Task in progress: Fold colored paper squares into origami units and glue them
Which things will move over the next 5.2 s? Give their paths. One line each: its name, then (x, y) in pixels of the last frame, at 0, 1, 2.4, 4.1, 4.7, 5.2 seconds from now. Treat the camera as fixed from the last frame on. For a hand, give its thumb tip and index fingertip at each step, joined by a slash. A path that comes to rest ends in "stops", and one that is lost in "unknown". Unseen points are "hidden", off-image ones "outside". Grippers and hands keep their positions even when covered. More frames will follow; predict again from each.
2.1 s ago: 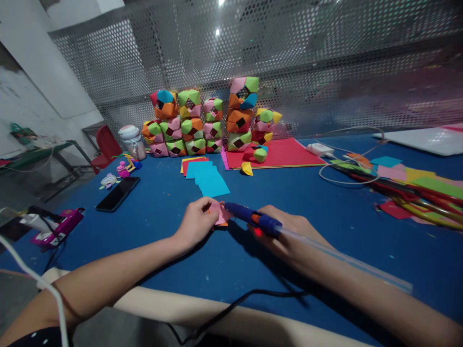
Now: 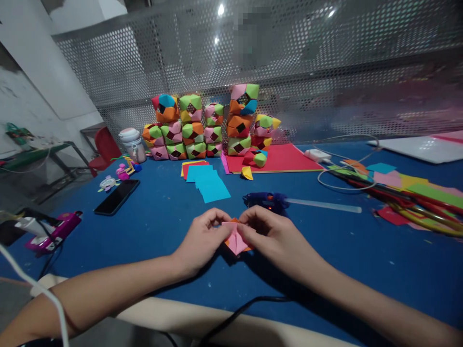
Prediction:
pink and orange origami unit: (237, 238) (238, 245) (226, 214) hidden outside hidden
left hand: (236, 226)/(235, 227) (240, 230)/(240, 234) (224, 211)/(219, 208) outside outside outside
right hand: (241, 226)/(241, 230) (243, 232)/(245, 232) (355, 265)/(334, 267) outside outside outside

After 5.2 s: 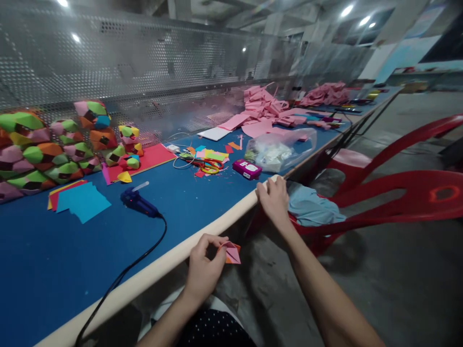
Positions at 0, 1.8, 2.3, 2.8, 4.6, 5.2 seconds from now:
pink and orange origami unit: (231, 253) (76, 242) (96, 230) (98, 237) (105, 238) (102, 240)
blue hot glue gun: (137, 201) (137, 201) (137, 201) (137, 201) (134, 207) (127, 222)
left hand: (225, 248)/(224, 251) (73, 236)/(65, 242) (96, 231)/(96, 226) (98, 232)/(99, 233) (103, 231)/(107, 231) (99, 234)/(102, 235)
right hand: (257, 187)/(262, 178) (132, 212)/(121, 216) (150, 176)/(148, 177) (147, 226)/(156, 228) (130, 217)/(140, 219) (123, 232)/(129, 233)

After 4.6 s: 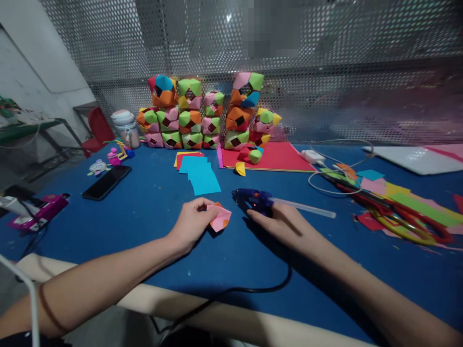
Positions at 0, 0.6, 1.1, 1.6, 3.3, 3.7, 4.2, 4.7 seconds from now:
pink and orange origami unit: (219, 217) (213, 215) (213, 217) (213, 218) (218, 218) (229, 235) (231, 235) (234, 241)
blue hot glue gun: (256, 200) (252, 217) (252, 219) (253, 221) (263, 196) stops
left hand: (221, 210)/(222, 210) (213, 207)/(214, 209) (214, 208)/(210, 211) (213, 209)/(211, 211) (216, 209)/(213, 209) (233, 223)/(226, 222) (226, 222)/(228, 222) (230, 226)/(232, 228)
right hand: (249, 210)/(257, 219) (241, 226)/(245, 229) unknown

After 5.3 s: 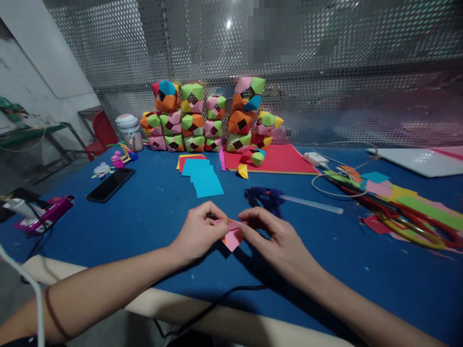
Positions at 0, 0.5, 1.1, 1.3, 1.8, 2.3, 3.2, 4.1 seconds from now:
pink and orange origami unit: (232, 235) (236, 240) (235, 242) (233, 232) (233, 235) (231, 236) (220, 211) hidden
left hand: (233, 223)/(226, 224) (237, 225)/(233, 230) (237, 232)/(230, 231) (233, 224)/(225, 226) (239, 225)/(232, 223) (235, 223)/(236, 227) (222, 204)/(221, 206) unknown
right hand: (242, 225)/(240, 224) (243, 224)/(239, 233) (238, 228)/(237, 239) (242, 220)/(234, 229) (241, 227)/(242, 237) (241, 227)/(241, 236) (238, 221)/(243, 240) (228, 242)/(232, 248)

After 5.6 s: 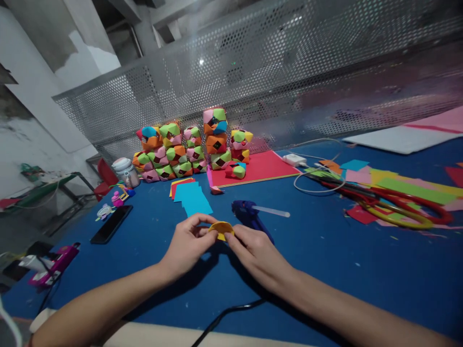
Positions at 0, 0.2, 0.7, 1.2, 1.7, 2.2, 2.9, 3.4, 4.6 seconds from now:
blue hot glue gun: (247, 211) (247, 211) (247, 211) (247, 211) (247, 211) (247, 211) (258, 205) (264, 201) (256, 202)
yellow origami unit: (221, 230) (223, 233) (222, 237) (219, 244) (227, 187) (238, 188) stops
blue paper square: (197, 204) (197, 204) (197, 204) (197, 204) (197, 204) (197, 207) (199, 220) (215, 229) (216, 233)
left hand: (219, 231)/(218, 225) (218, 230)/(222, 229) (219, 231)/(224, 233) (225, 233)/(224, 238) (214, 180)/(215, 178) (196, 208)/(195, 203) (190, 217)/(190, 213) (202, 220)/(203, 220) (201, 226)/(205, 220)
right hand: (226, 234)/(233, 249) (225, 235)/(234, 255) (226, 242)/(230, 258) (220, 244)/(228, 263) (216, 244)/(227, 266) (215, 250)/(236, 267) unknown

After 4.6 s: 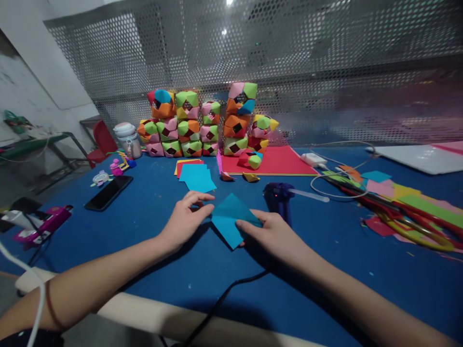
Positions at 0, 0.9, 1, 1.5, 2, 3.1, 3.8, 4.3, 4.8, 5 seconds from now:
blue paper square: (233, 219) (228, 236) (229, 236) (231, 236) (229, 237) (230, 242) (231, 244) stops
left hand: (214, 208)/(217, 203) (212, 226)/(218, 230) (212, 224)/(216, 229) (211, 223)/(213, 232) (213, 228)/(218, 236) (216, 243)/(225, 244) (216, 244)/(223, 246) (219, 245)/(223, 248) (223, 259)/(232, 262) (222, 258)/(232, 261)
right hand: (237, 221)/(240, 231) (243, 233)/(228, 223) (244, 232)/(228, 220) (238, 234)/(234, 235) (238, 239)/(239, 241) (245, 246)/(241, 251) (244, 247)/(242, 253) (246, 248)/(242, 254) stops

